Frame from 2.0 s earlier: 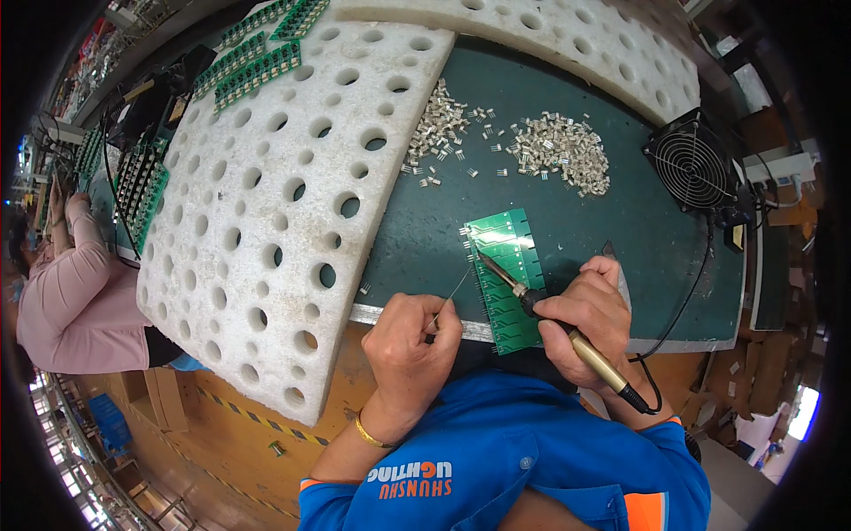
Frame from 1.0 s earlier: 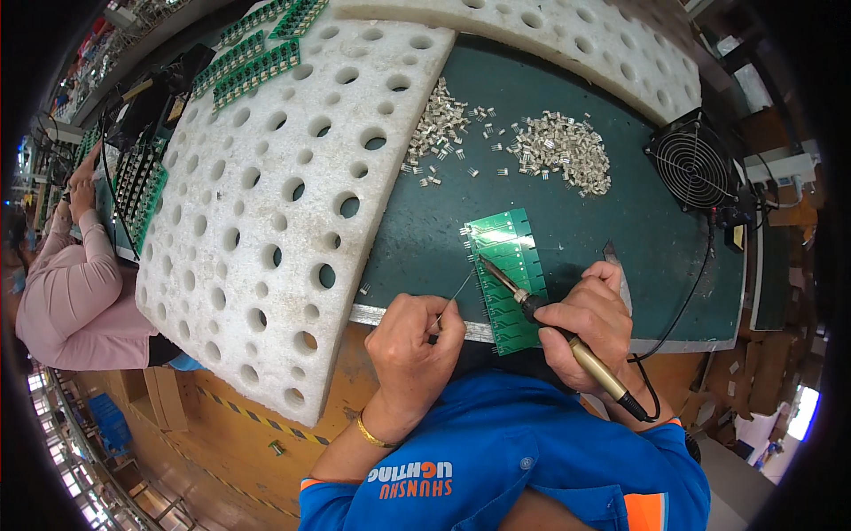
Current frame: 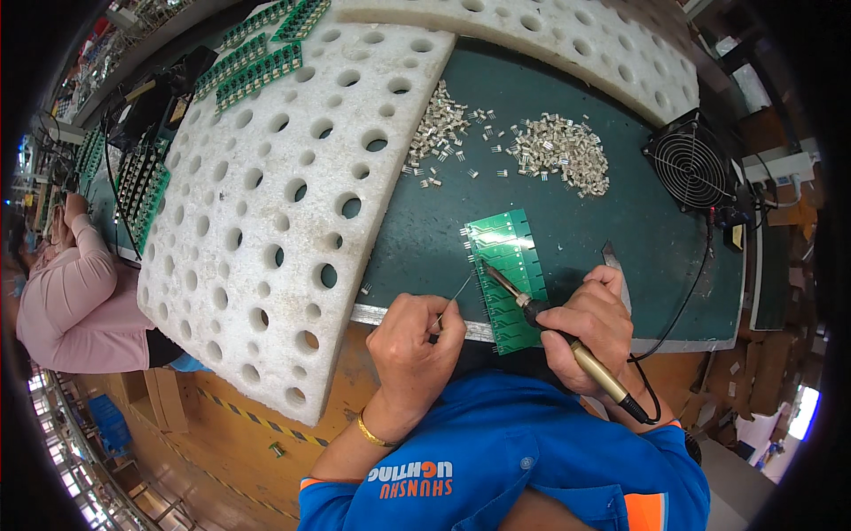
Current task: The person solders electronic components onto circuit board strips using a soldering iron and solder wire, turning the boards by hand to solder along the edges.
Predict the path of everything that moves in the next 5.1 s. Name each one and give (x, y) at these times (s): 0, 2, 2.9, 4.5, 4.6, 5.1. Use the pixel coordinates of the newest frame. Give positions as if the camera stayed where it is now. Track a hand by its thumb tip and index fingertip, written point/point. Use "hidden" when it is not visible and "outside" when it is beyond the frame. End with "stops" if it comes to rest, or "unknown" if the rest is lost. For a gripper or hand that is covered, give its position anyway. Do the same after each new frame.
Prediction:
gold and black soldering iron: (570, 340) (570, 346) (569, 356) (570, 353) (570, 352) (586, 356)
right hand: (544, 328)/(547, 317) (543, 332)/(546, 324) (537, 348)/(545, 331) (542, 342)/(547, 329) (542, 342)/(547, 329) (561, 343)/(565, 332)

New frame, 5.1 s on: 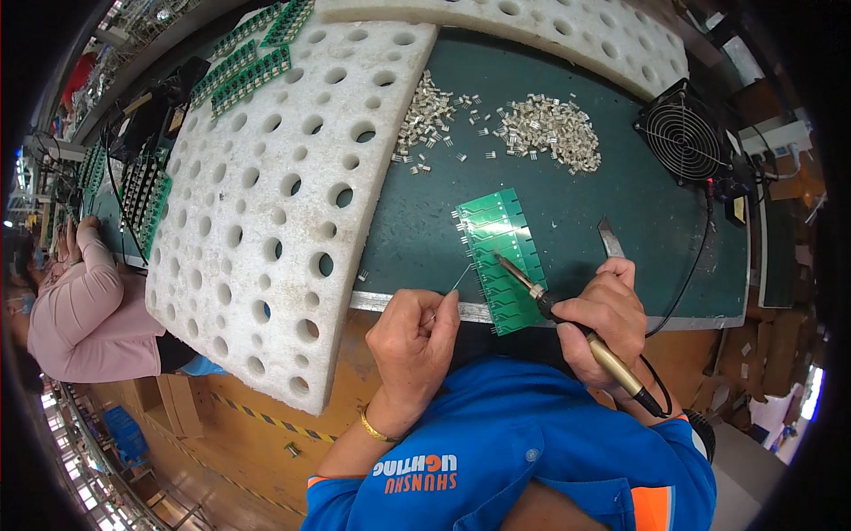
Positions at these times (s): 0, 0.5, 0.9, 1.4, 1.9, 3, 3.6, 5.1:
gold and black soldering iron: (585, 333) (577, 331) (574, 330) (572, 333) hidden (571, 342) (580, 345) (571, 346)
thin solder wire: (456, 284) (460, 285) (462, 286) (464, 285) (465, 285) hidden (463, 289) (477, 292)

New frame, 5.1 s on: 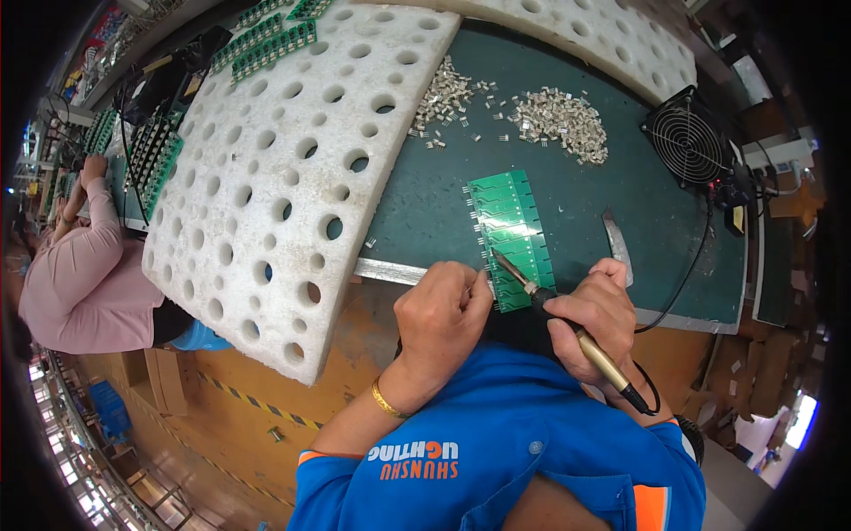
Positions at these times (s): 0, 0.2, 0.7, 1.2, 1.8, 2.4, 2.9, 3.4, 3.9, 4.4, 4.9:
thin solder wire: (483, 269) (483, 270) (483, 270) (484, 266) (485, 270) (484, 270) (473, 275) (466, 279) (478, 282) stops
left hand: (481, 271)/(471, 284) (481, 272)/(472, 284) (480, 271)/(470, 283) (483, 269)/(473, 282) (483, 273)/(474, 285) (483, 272)/(474, 284) (473, 279)/(462, 289) (459, 289)/(450, 291) (475, 287)/(465, 295) (481, 288)/(473, 295) (479, 287)/(473, 294)

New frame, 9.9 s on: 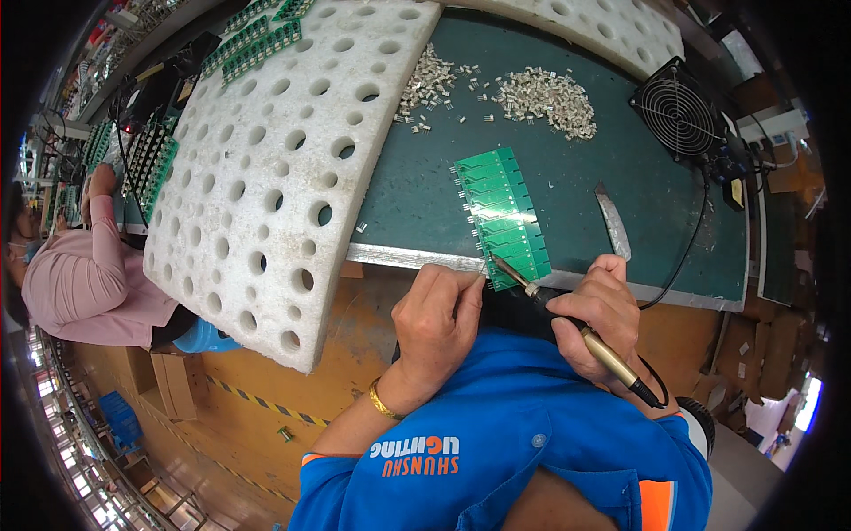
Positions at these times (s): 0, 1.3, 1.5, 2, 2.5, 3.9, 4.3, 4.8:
gold and black soldering iron: (581, 325) (578, 334) (577, 336) (581, 340) stops

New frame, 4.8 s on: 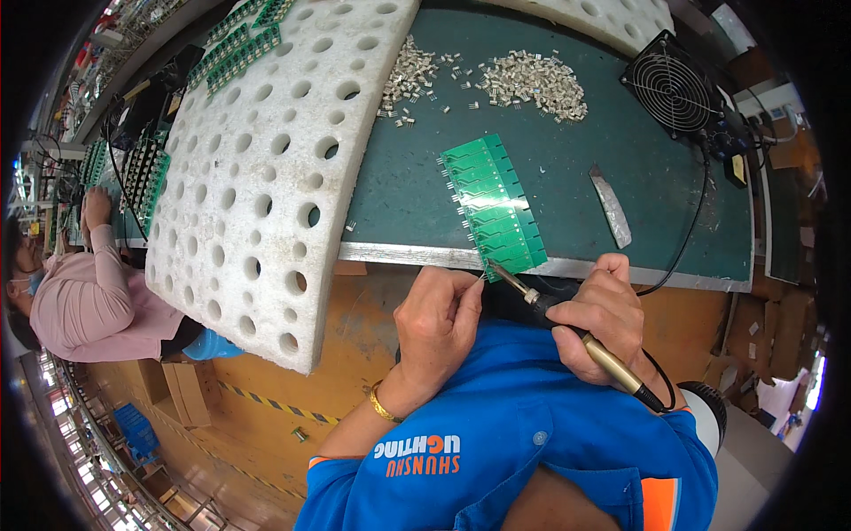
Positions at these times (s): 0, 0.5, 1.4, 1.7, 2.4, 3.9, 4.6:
right hand: (554, 326)/(555, 313) (556, 331)/(557, 315) (567, 328)/(566, 318) (565, 331)/(565, 321) (563, 334)/(562, 324) (561, 338)/(562, 326) (559, 342)/(559, 331)

